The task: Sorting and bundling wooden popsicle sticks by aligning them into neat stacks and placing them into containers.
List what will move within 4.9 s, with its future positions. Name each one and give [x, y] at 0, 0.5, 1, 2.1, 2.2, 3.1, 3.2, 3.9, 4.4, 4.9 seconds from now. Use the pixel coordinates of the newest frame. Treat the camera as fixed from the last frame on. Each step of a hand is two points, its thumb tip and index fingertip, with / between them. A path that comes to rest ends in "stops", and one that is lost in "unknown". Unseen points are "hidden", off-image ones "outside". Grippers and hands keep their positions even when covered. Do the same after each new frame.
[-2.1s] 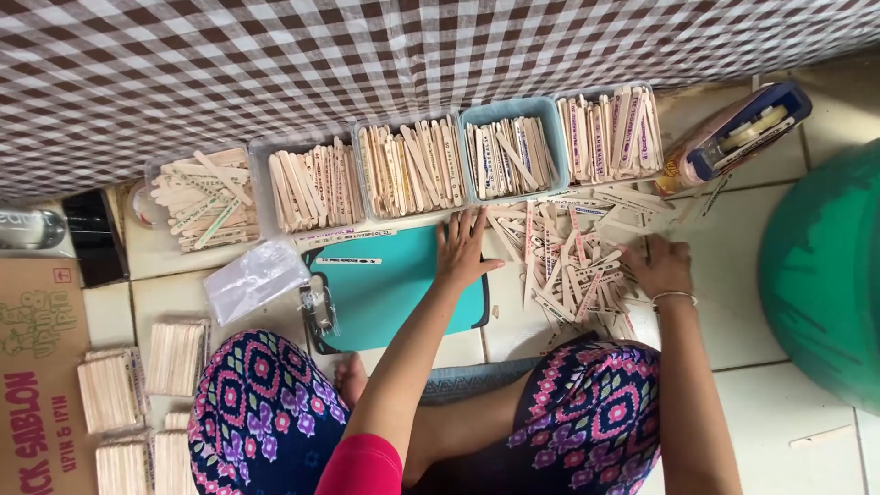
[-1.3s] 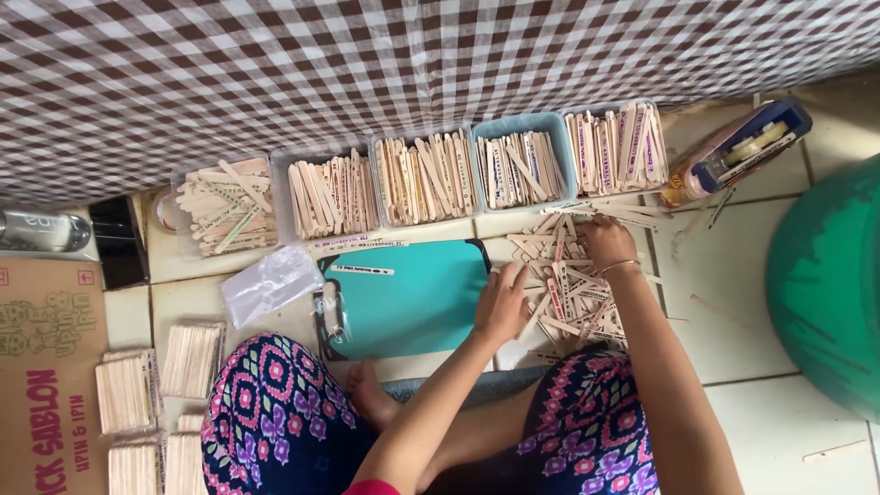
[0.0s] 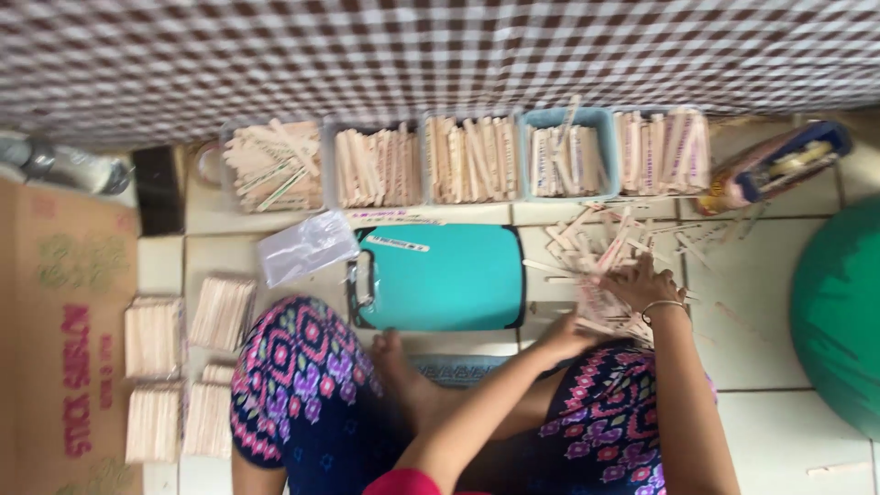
bundle of wooden popsicle sticks: [615, 282] [610, 253] [657, 249] [615, 272] [614, 264] [589, 294] [589, 300] [542, 263] [522, 266] [532, 275]
small clear plastic bag: [363, 279] [363, 279] [391, 300] [426, 278] [436, 277] stops
left hand: [602, 343]/[596, 320] [420, 278]/[418, 252] [431, 308]/[422, 279] [460, 287]/[461, 277] [474, 301]/[469, 291] [582, 325]/[589, 252] [583, 317]/[596, 261] [559, 281]/[551, 269] [542, 281]/[536, 268] [553, 282]/[548, 278]
right hand: [592, 276]/[649, 255] [597, 295]/[642, 264] [625, 283]/[663, 269] [593, 262]/[604, 268] [595, 262]/[602, 265] [573, 296]/[601, 278] [617, 289]/[586, 282] [599, 251]/[607, 241] [700, 256]/[701, 257] [717, 417]/[752, 413]

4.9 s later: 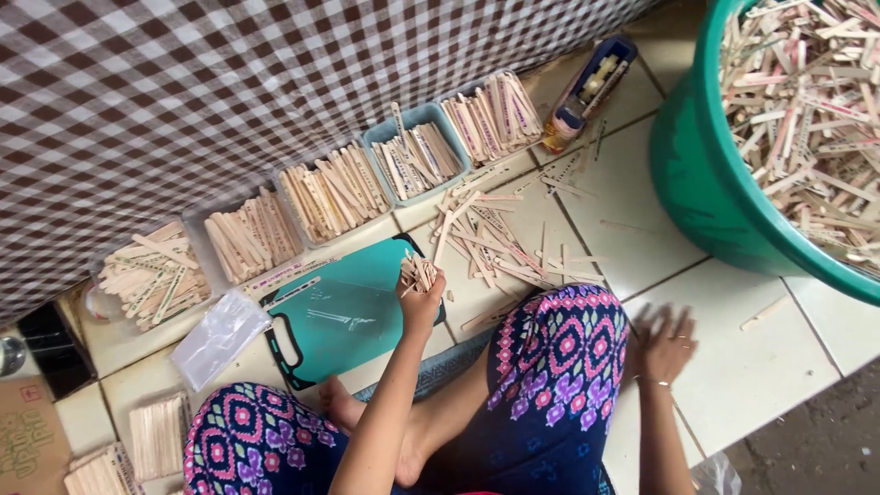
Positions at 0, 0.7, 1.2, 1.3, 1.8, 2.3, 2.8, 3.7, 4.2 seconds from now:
bundle of wooden popsicle sticks: [418, 274] [451, 287] [450, 298] [446, 300] [459, 283] [438, 295] [425, 323] [377, 367] [359, 404]
thin broken popsicle stick: hidden hidden hidden hidden [499, 268] [695, 332] hidden hidden hidden
left hand: [439, 272]/[433, 270] [474, 290]/[464, 281] [468, 315]/[453, 281] [428, 341]/[424, 266] [469, 292]/[463, 278] [449, 280]/[443, 267] [445, 312]/[437, 295] [395, 349]/[392, 340] [369, 396]/[353, 383]
right hand: [644, 321]/[669, 305] [629, 313]/[630, 309] [433, 322]/[434, 276] [439, 325]/[438, 288] [511, 254]/[515, 250] [718, 329]/[741, 332] outside [388, 384]/[374, 362] [375, 401]/[373, 385]

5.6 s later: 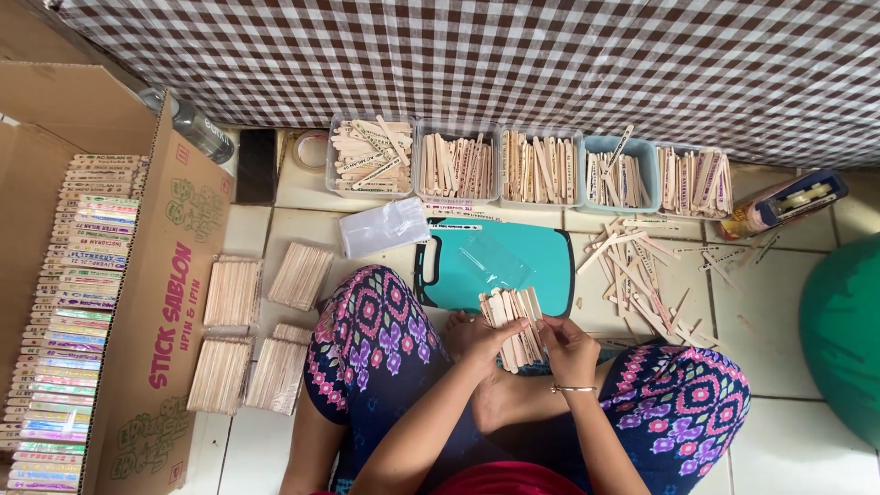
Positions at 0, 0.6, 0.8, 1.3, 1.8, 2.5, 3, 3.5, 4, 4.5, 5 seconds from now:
bundle of wooden popsicle sticks: [516, 325] [514, 322] [515, 321] [516, 322] [514, 320] [512, 318] [507, 309] [518, 298] [521, 295] [534, 293] [531, 301]
left hand: [541, 323]/[526, 315] [537, 313]/[523, 317] [539, 315]/[526, 317] [531, 318]/[504, 319] [534, 319]/[519, 313] [528, 318]/[513, 308] [514, 307]/[489, 308] [518, 283]/[509, 288] [516, 301]/[506, 296] [547, 289]/[534, 284] [539, 295]/[530, 295]
right hand: [542, 326]/[543, 322] [530, 326]/[539, 315] [537, 326]/[545, 315] [531, 329]/[546, 319] [527, 324]/[542, 311] [530, 321]/[543, 312] [518, 311]/[535, 296] [519, 308]/[537, 292] [534, 301]/[548, 286] [541, 291]/[561, 280] [539, 305]/[558, 289]

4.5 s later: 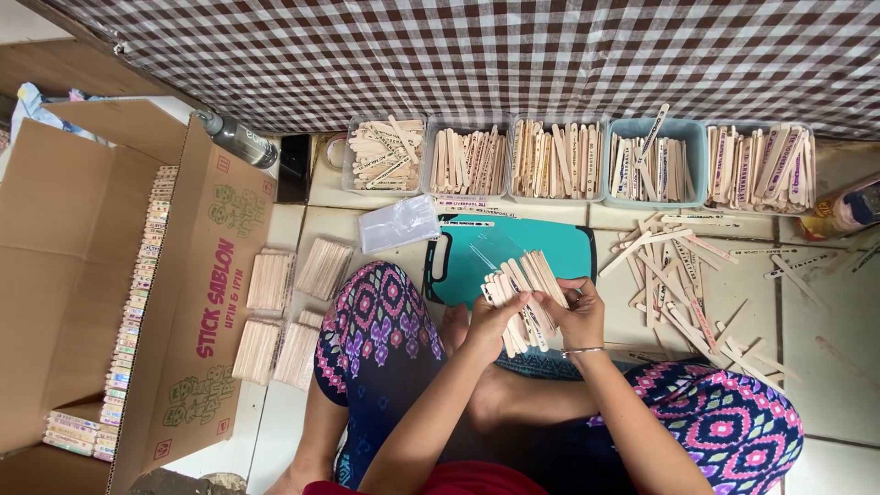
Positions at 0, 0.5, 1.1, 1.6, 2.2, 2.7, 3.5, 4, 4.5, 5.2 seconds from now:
bundle of wooden popsicle sticks: [524, 297] [521, 305] [516, 307] [515, 307] [514, 305] [533, 300] [544, 295] [549, 284] [552, 287] [533, 296]
left hand: [534, 294]/[526, 288] [527, 300]/[519, 300] [523, 303]/[517, 299] [523, 294]/[517, 292] [519, 292]/[512, 291] [537, 292]/[531, 289] [543, 273]/[543, 282] [547, 284]/[547, 280] [544, 287]/[538, 295] [534, 294]/[530, 295]
right hand: [532, 295]/[557, 284] [530, 310]/[554, 294] [520, 314]/[545, 295] [521, 319]/[547, 296] [529, 305]/[548, 290] [541, 304]/[565, 285] [545, 315]/[578, 292] [544, 299]/[579, 282] [554, 297]/[592, 283] [527, 318]/[569, 292]

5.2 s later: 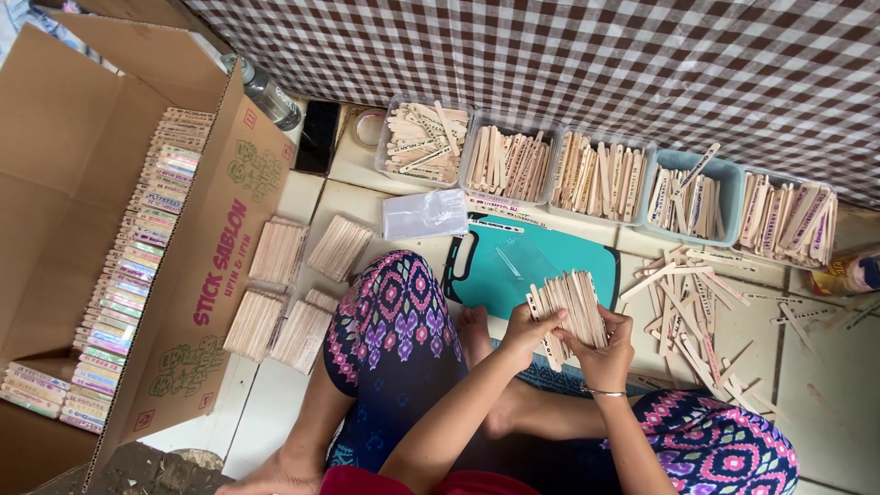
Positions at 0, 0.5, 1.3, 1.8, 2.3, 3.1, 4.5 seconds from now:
bundle of wooden popsicle sticks: [568, 312] [563, 315] [570, 315] [572, 314] [568, 315] [549, 327] [524, 288]
left hand: [572, 310]/[564, 311] [539, 294]/[546, 317] [554, 305]/[558, 317] [555, 312]/[556, 319] [553, 318]/[555, 310] [547, 313]/[540, 300] [516, 264]/[515, 275]
right hand: [559, 333]/[604, 313] [544, 339]/[590, 318] [552, 338]/[600, 315] [556, 338]/[603, 315] [554, 341]/[599, 317] [553, 357]/[582, 317] [526, 312]/[530, 274]

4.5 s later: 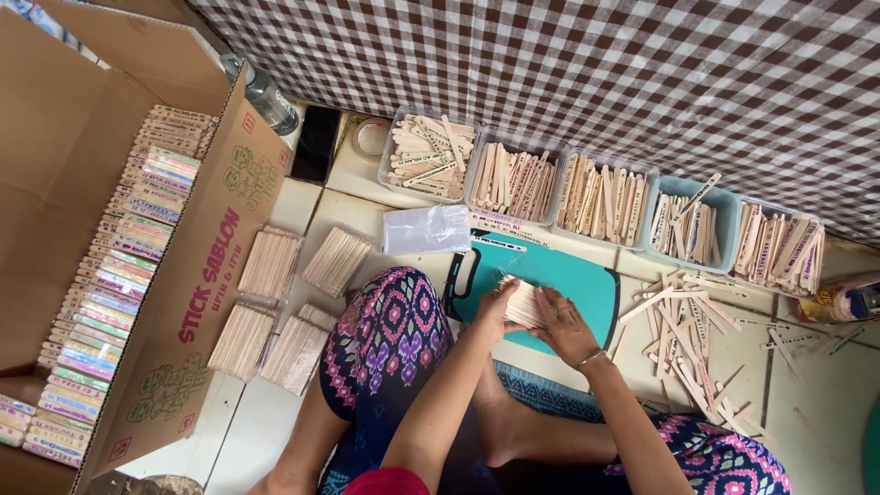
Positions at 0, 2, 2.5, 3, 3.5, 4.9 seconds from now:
left hand: [519, 279]/[516, 289] [529, 321]/[558, 305] [528, 318]/[553, 301] [531, 324]/[551, 299] [531, 323]/[552, 298] [533, 322]/[546, 289]

